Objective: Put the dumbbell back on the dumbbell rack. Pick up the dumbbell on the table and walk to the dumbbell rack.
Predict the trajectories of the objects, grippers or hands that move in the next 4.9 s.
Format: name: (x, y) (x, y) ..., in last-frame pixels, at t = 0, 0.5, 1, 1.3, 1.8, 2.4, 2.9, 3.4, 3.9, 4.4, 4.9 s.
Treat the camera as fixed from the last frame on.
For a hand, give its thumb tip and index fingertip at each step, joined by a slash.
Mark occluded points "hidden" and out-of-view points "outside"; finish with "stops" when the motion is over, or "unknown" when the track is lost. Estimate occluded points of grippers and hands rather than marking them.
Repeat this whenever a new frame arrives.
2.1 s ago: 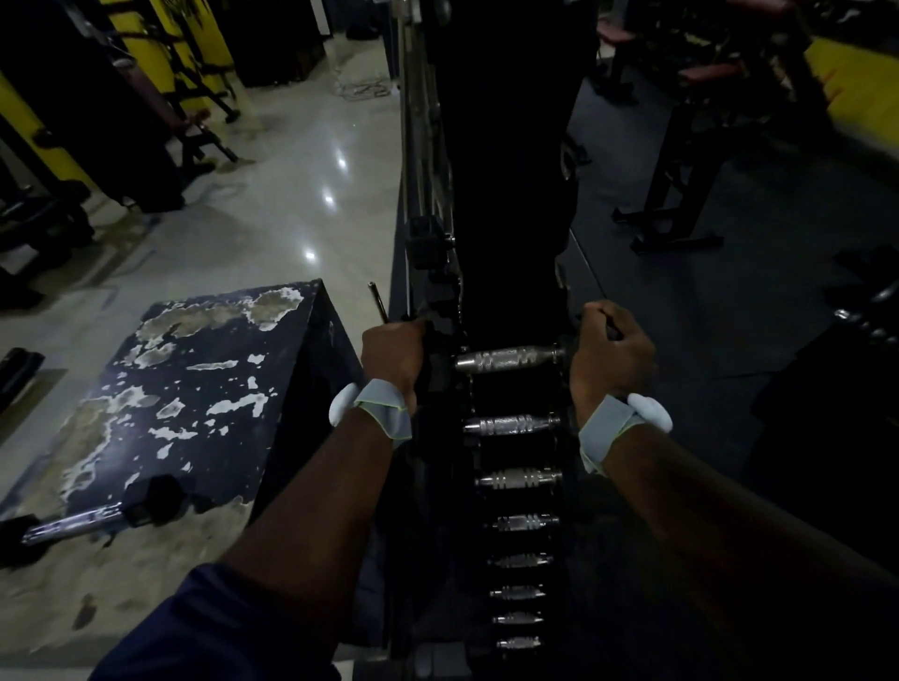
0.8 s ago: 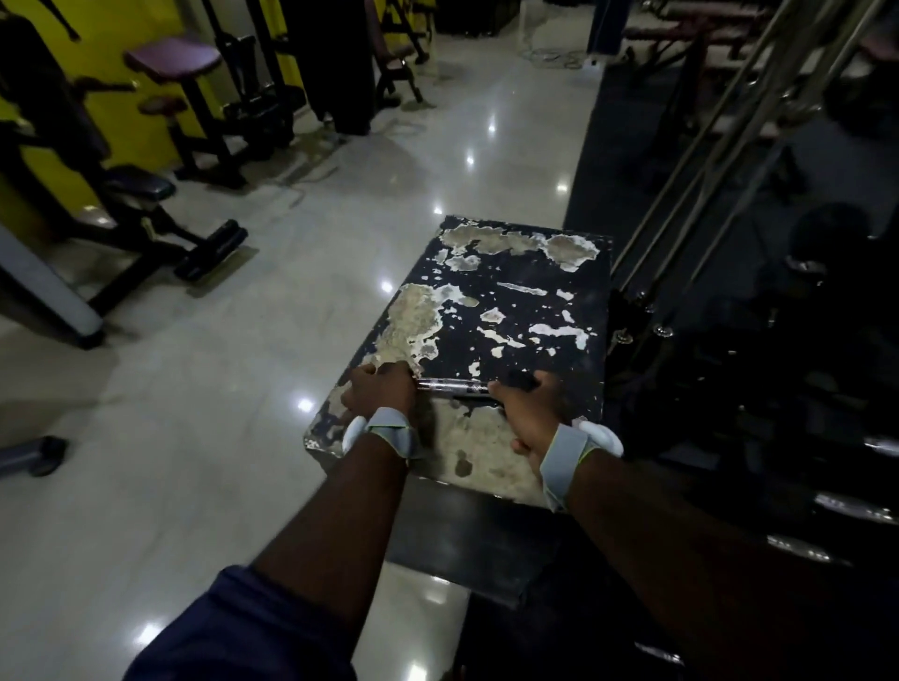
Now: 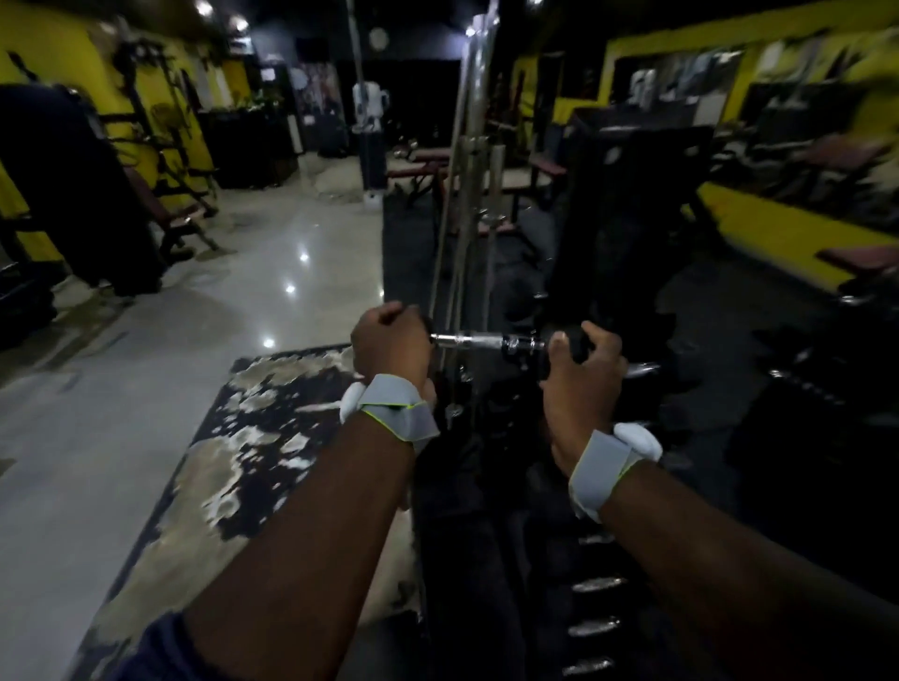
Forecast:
black hex dumbbell with chrome handle: (485, 341) (669, 262) (622, 313) (639, 310) (625, 319) stops
left hand: (419, 311)/(416, 305) (603, 242)/(605, 251) (572, 300)/(568, 306) (638, 271)/(624, 270) outside outside outside outside outside outside outside
right hand: (557, 330)/(582, 322) (759, 241)/(768, 228) (699, 293)/(701, 282) (712, 297)/(720, 285) outside outside outside outside outside outside outside

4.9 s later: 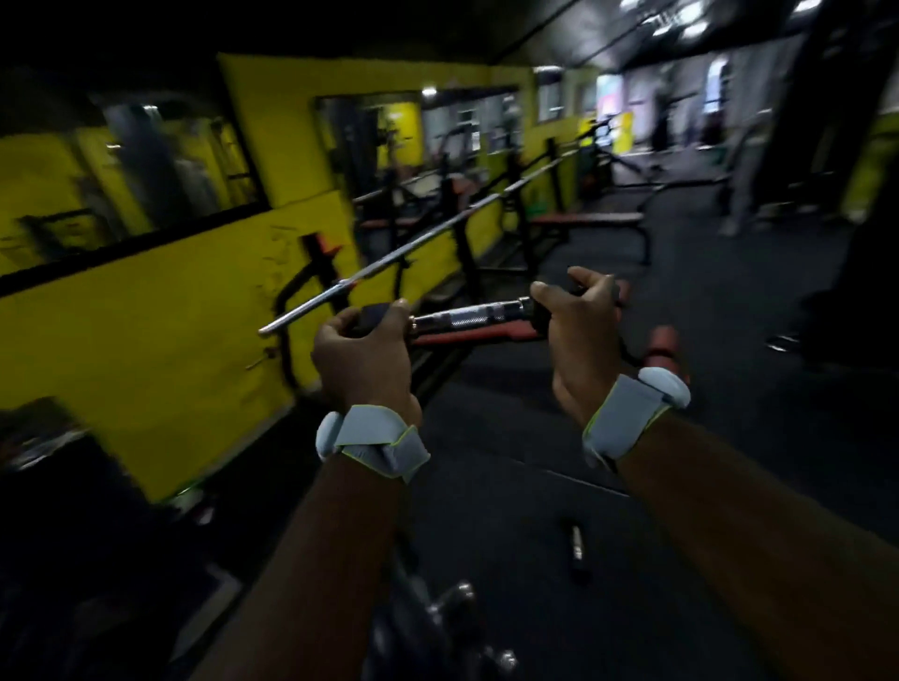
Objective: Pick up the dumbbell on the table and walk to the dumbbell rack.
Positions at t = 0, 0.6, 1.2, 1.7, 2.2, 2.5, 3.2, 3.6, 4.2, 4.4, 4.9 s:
black hex dumbbell with chrome handle: (471, 316) outside hidden hidden hidden hidden hidden hidden hidden hidden hidden
left hand: (427, 291)/(389, 304) outside unknown
right hand: (548, 279)/(580, 266) outside unknown

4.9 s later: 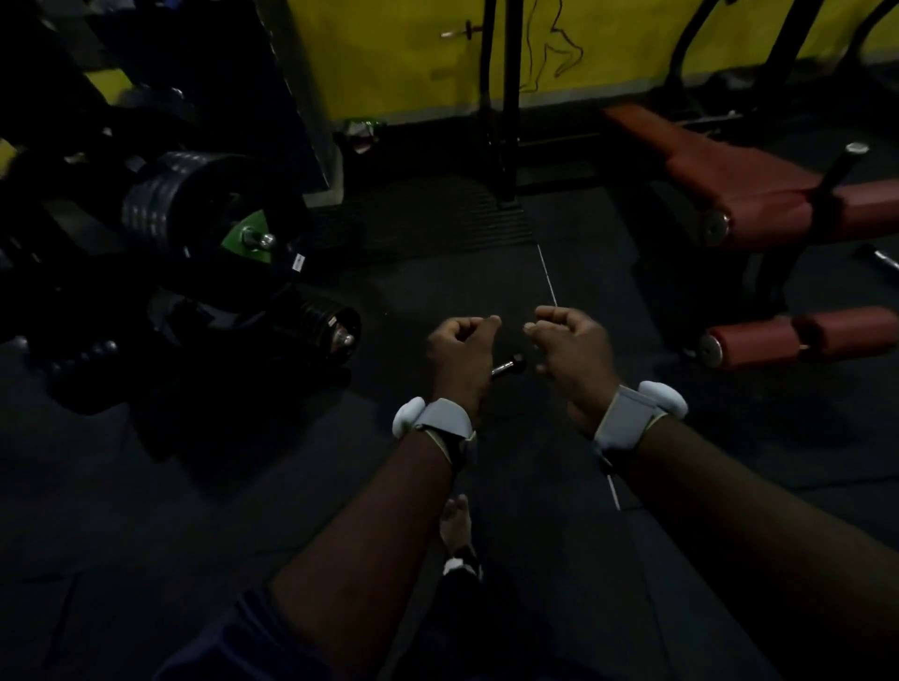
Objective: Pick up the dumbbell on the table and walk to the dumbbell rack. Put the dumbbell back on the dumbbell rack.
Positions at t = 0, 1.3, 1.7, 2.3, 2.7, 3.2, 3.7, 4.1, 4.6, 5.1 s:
black hex dumbbell with chrome handle: (501, 369) (500, 354) (498, 374) (444, 299) (269, 225) outside outside outside hidden hidden
left hand: (495, 320)/(492, 327) (487, 355)/(490, 359) (483, 373)/(476, 377) (416, 291)/(405, 300) (201, 249)/(198, 258) outside outside unknown
right hand: (525, 326)/(533, 311) (514, 350)/(519, 351) (510, 359)/(516, 360) (465, 274)/(472, 284) (281, 181)/(282, 177) outside outside unknown

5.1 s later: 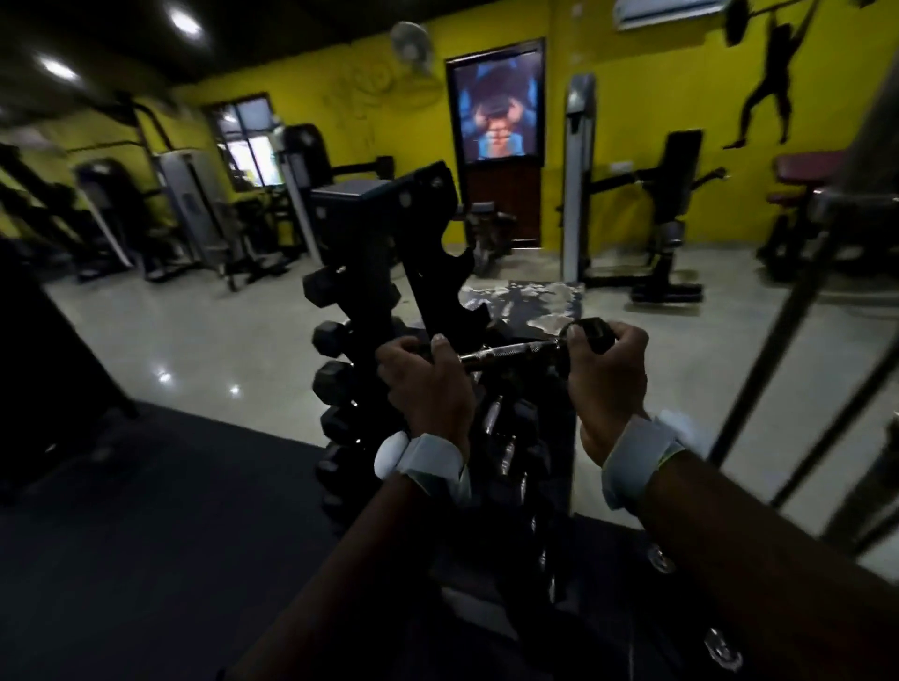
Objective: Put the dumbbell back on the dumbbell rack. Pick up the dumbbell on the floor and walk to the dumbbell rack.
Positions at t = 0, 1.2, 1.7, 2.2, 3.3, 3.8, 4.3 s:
black hex dumbbell with chrome handle: (506, 352) (468, 313) (475, 305) hidden hidden hidden hidden
left hand: (442, 325)/(422, 335) (435, 320)/(414, 330) (339, 341)/(335, 346) outside outside outside outside
right hand: (573, 319)/(598, 323) (465, 289)/(471, 274) (368, 330)/(377, 320) outside outside outside outside

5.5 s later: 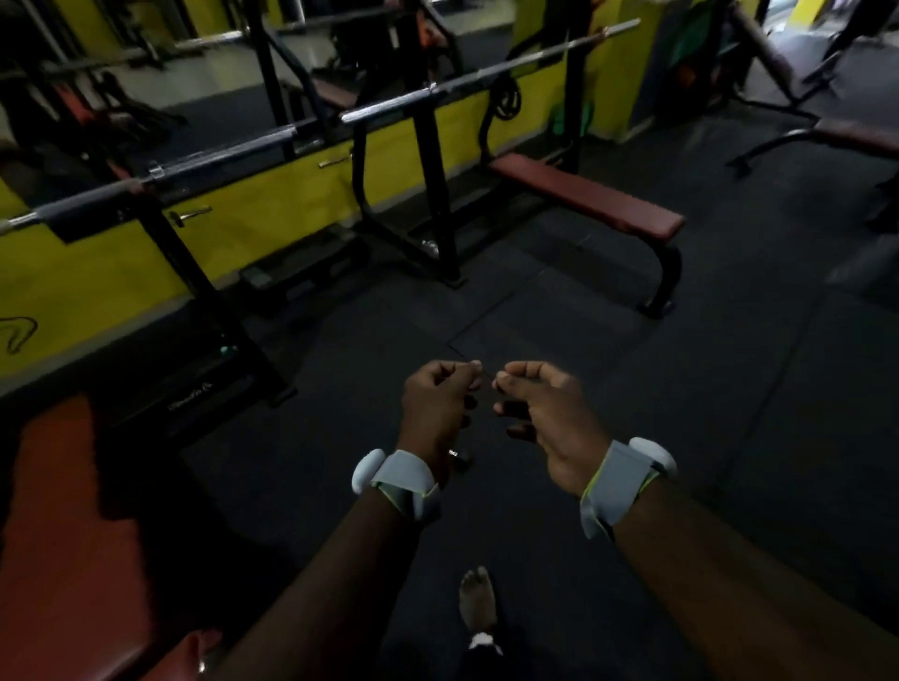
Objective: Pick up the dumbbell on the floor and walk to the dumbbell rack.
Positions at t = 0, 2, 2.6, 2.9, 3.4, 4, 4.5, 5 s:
black hex dumbbell with chrome handle: (449, 454) (454, 425) (630, 284) (784, 282) hidden hidden hidden hidden
left hand: (476, 366)/(478, 377) (442, 405)/(441, 407) (616, 236)/(615, 239) (788, 205)/(787, 217) unknown
right hand: (500, 377)/(503, 372) (473, 414)/(476, 416) (665, 282)/(674, 288) (859, 283)/(869, 292) unknown

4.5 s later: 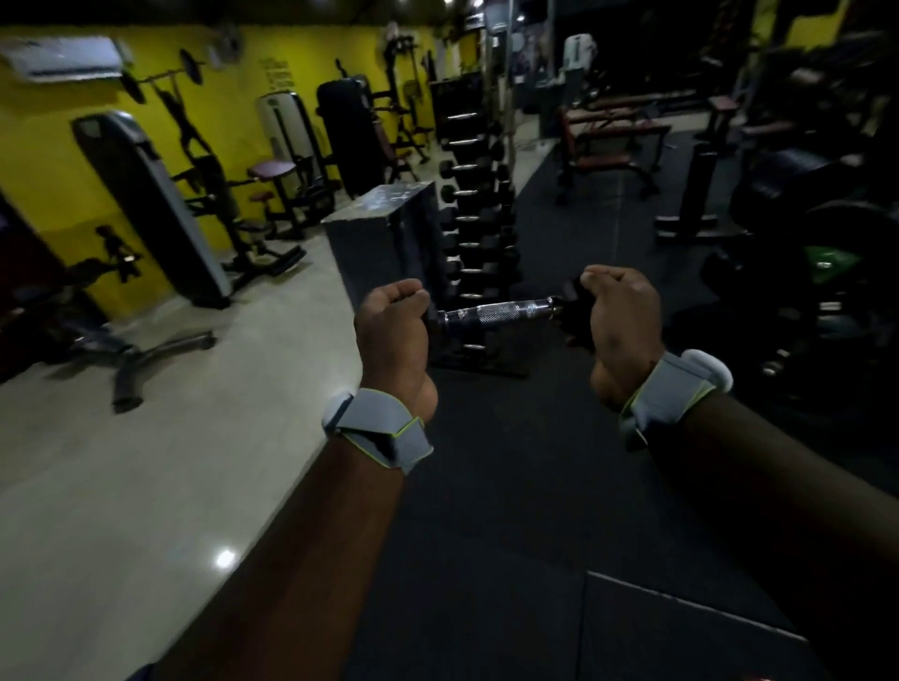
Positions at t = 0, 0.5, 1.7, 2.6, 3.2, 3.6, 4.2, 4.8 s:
black hex dumbbell with chrome handle: (499, 312) (586, 174) (623, 102) (573, 95) (508, 108) (490, 99) (471, 107) (475, 110)
left hand: (434, 287)/(433, 278) (536, 168)/(544, 151) (602, 95)/(602, 90) (560, 92)/(562, 91) (507, 99)/(502, 103) (497, 92)/(499, 94) (492, 98)/(493, 101) (489, 99)/(490, 101)
right hand: (586, 269)/(584, 266) (644, 148)/(642, 146) (649, 91)/(652, 92) (584, 86)/(584, 89) (508, 102)/(503, 108) (481, 90)/(475, 96) (453, 102)/(447, 111) (454, 105)/(451, 110)

